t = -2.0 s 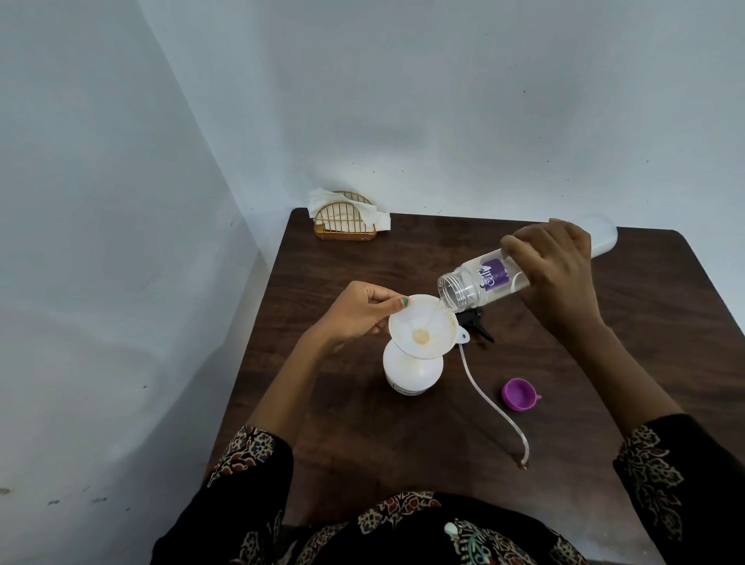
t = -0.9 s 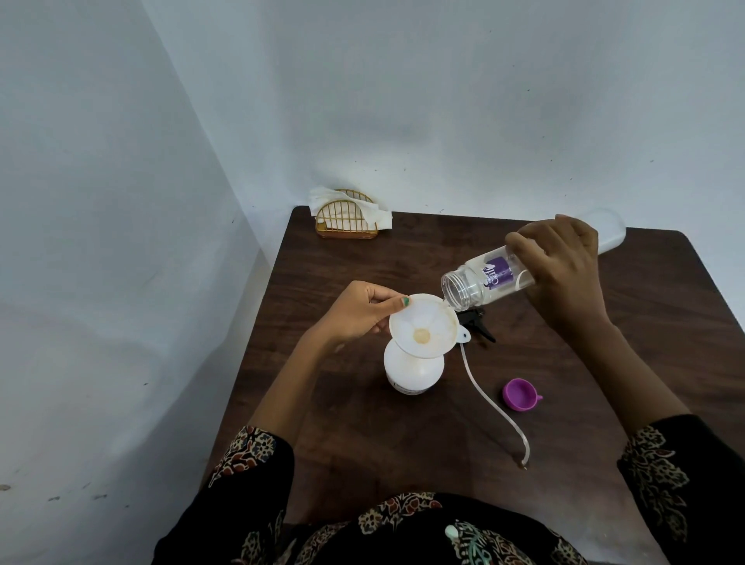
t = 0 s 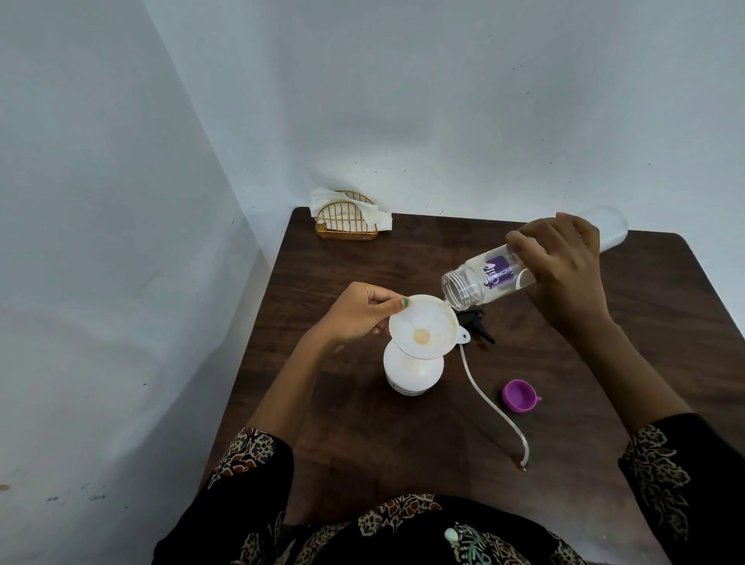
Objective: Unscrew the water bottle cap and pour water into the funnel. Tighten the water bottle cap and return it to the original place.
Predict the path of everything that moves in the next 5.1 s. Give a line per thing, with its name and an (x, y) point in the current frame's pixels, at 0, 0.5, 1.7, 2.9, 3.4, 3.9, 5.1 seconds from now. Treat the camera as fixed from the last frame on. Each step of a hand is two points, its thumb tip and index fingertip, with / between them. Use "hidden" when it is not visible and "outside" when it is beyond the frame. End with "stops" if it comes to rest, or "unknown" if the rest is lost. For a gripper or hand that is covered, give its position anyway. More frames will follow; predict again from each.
clear water bottle: (526, 259) (525, 261) (472, 211) (470, 225) (473, 221) (456, 230) (455, 218)
purple bottle cap: (519, 395) (519, 395) (519, 395) (561, 240) (516, 63) (482, 122) (504, 108)
left hand: (402, 297)/(409, 296) (404, 299)/(409, 297) (500, 187)/(483, 165) (505, 205)/(487, 181) (515, 190)/(495, 162) (497, 190)/(474, 165) (492, 197)/(474, 157)
right hand: (508, 255)/(518, 240) (509, 254)/(516, 243) (500, 328)/(509, 295) (566, 231)/(543, 231) (508, 119)/(486, 70) (454, 171)/(433, 120) (476, 168)/(456, 144)

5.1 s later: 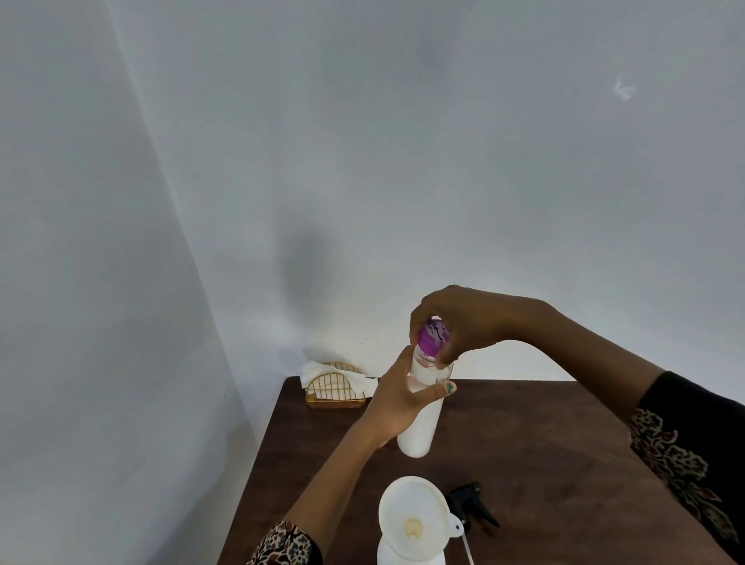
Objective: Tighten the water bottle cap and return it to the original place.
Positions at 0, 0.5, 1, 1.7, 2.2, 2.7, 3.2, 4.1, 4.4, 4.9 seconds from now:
clear water bottle: (424, 398) (419, 398) (421, 401) (421, 404) (421, 404) (422, 407) (419, 414) (402, 374) (391, 363) (390, 364)
purple bottle cap: (434, 338) (429, 339) (434, 341) (434, 346) (434, 347) (436, 353) (432, 358) (403, 340) (391, 328) (389, 328)
left hand: (452, 379)/(432, 345) (445, 378)/(427, 345) (448, 382)/(429, 348) (448, 386)/(430, 353) (446, 386)/(427, 352) (449, 393)/(431, 356) (448, 399)/(430, 363) (411, 368)/(398, 342) (391, 359)/(379, 333) (389, 371)/(372, 345)
right hand: (432, 360)/(413, 341) (426, 346)/(400, 331) (426, 344)/(411, 322) (412, 309)/(451, 321) (414, 318)/(467, 330) (408, 327)/(461, 331) (417, 366)/(405, 344) (402, 358)/(400, 328) (391, 345)/(389, 318) (392, 351)/(393, 311)

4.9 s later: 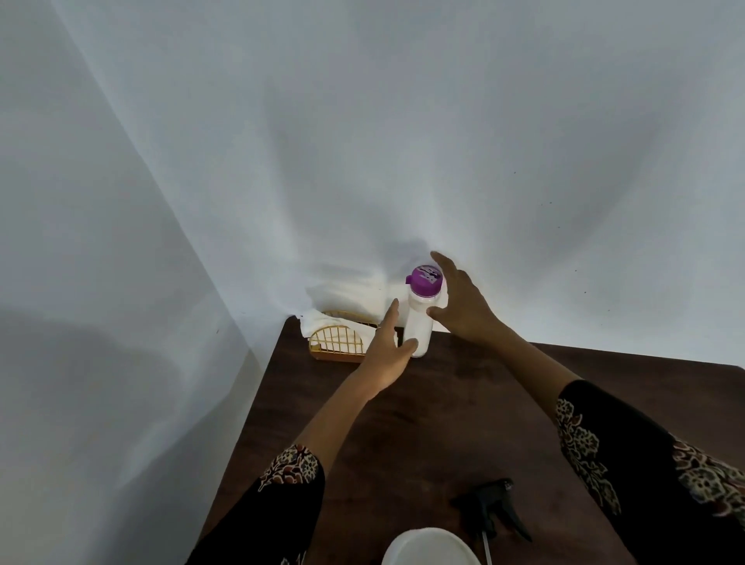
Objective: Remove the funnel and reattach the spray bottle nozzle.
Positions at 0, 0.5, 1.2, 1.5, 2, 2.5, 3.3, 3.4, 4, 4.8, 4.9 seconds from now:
white funnel: (434, 551) (434, 551) (434, 564) outside outside (456, 561) (482, 365) (478, 357) (487, 359) stops
left hand: (418, 338)/(398, 298) (407, 556)/(397, 467) outside/(409, 540) outside/(408, 540) outside/(407, 539) (391, 548)/(415, 535) (470, 380)/(460, 348) (477, 375)/(459, 343) (477, 380)/(442, 349) outside/(404, 545) outside/(400, 546)
right hand: (425, 311)/(432, 254) (493, 468)/(483, 430) outside/(470, 541) outside/(475, 542) outside/(472, 535) outside/(498, 553) (491, 394)/(500, 344) (486, 392)/(493, 336) (487, 388)/(505, 335) (466, 537)/(508, 475) (470, 534)/(508, 479)

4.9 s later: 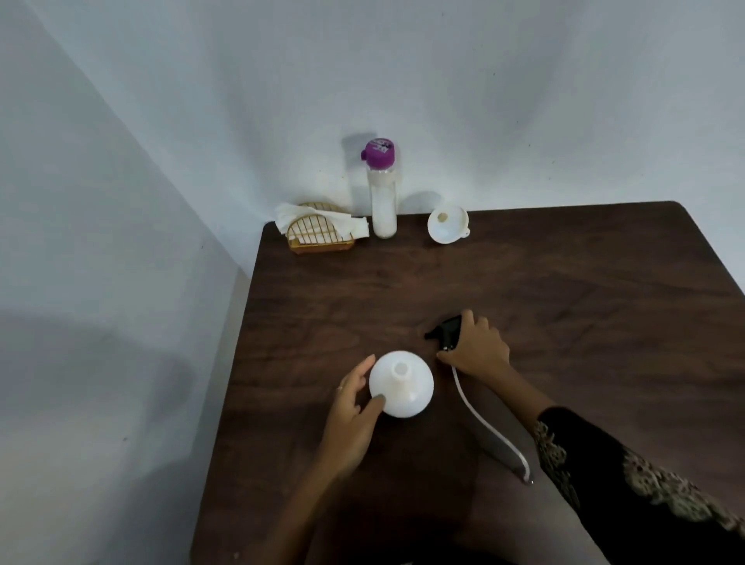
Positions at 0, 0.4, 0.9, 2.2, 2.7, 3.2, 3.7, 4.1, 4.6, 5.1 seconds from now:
black spray nozzle with tube: (448, 332) (456, 321) (471, 166) (349, 191) (385, 263) (406, 302) (404, 303) (410, 341) (412, 365) (418, 366)
white spray bottle: (400, 384) (400, 384) (400, 389) (397, 399) (395, 396) (393, 402) (392, 407) (392, 407) (398, 403) (404, 402)
left hand: (383, 395)/(374, 355) (380, 415)/(374, 371) (389, 375)/(393, 349) (404, 365)/(403, 362) (405, 379)/(390, 353) (411, 372)/(383, 330) (388, 325)/(383, 299) (395, 355)/(396, 328) (405, 391)/(396, 357) (406, 389)/(393, 355)
right hand: (436, 354)/(466, 314) (444, 340)/(464, 310) (449, 185)/(479, 156) (326, 237)/(377, 173) (367, 300)/(424, 233) (394, 339)/(399, 329) (392, 338)/(394, 305) (398, 360)/(401, 337) (393, 382)/(399, 367) (399, 388)/(392, 370)

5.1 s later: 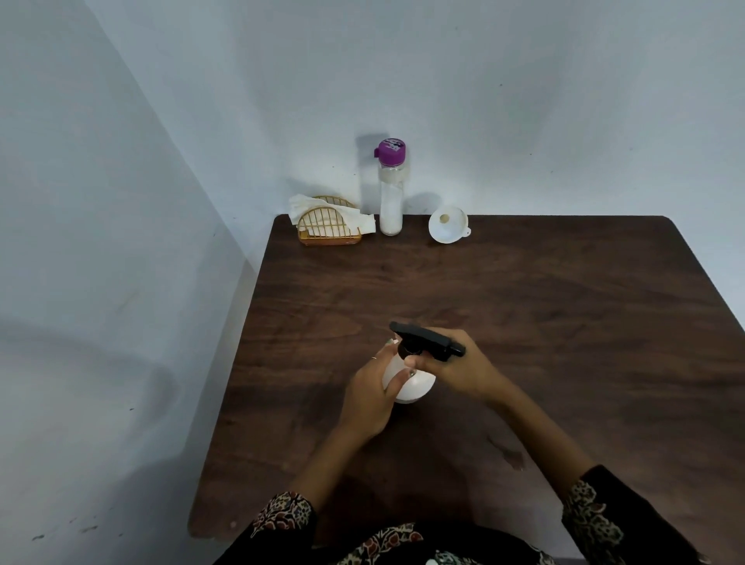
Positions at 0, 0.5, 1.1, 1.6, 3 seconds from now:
right hand: (405, 362)/(399, 345) (409, 368)/(401, 344) (389, 359)/(406, 348) (391, 361)/(407, 346) (399, 369)/(395, 338)

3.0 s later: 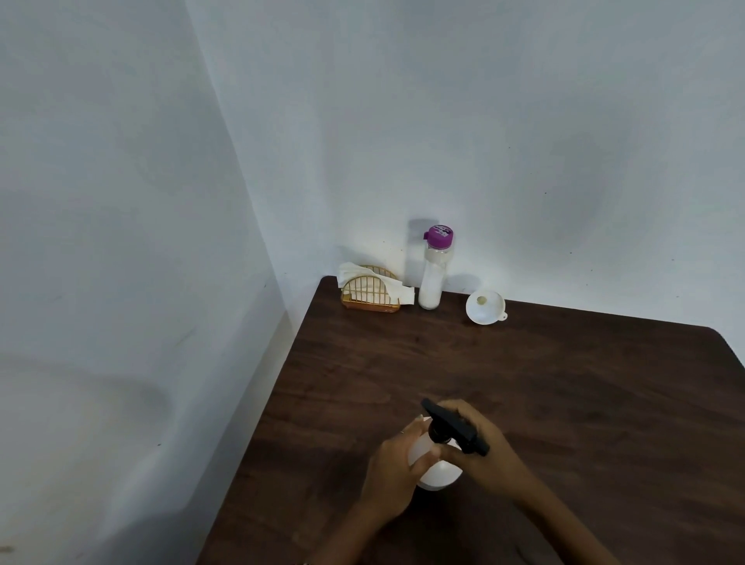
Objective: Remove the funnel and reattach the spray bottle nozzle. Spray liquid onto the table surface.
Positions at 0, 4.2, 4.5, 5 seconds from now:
black spray nozzle with tube: (452, 426) hidden (620, 394) (569, 277)
white spray bottle: (435, 461) hidden (642, 465) (555, 309)

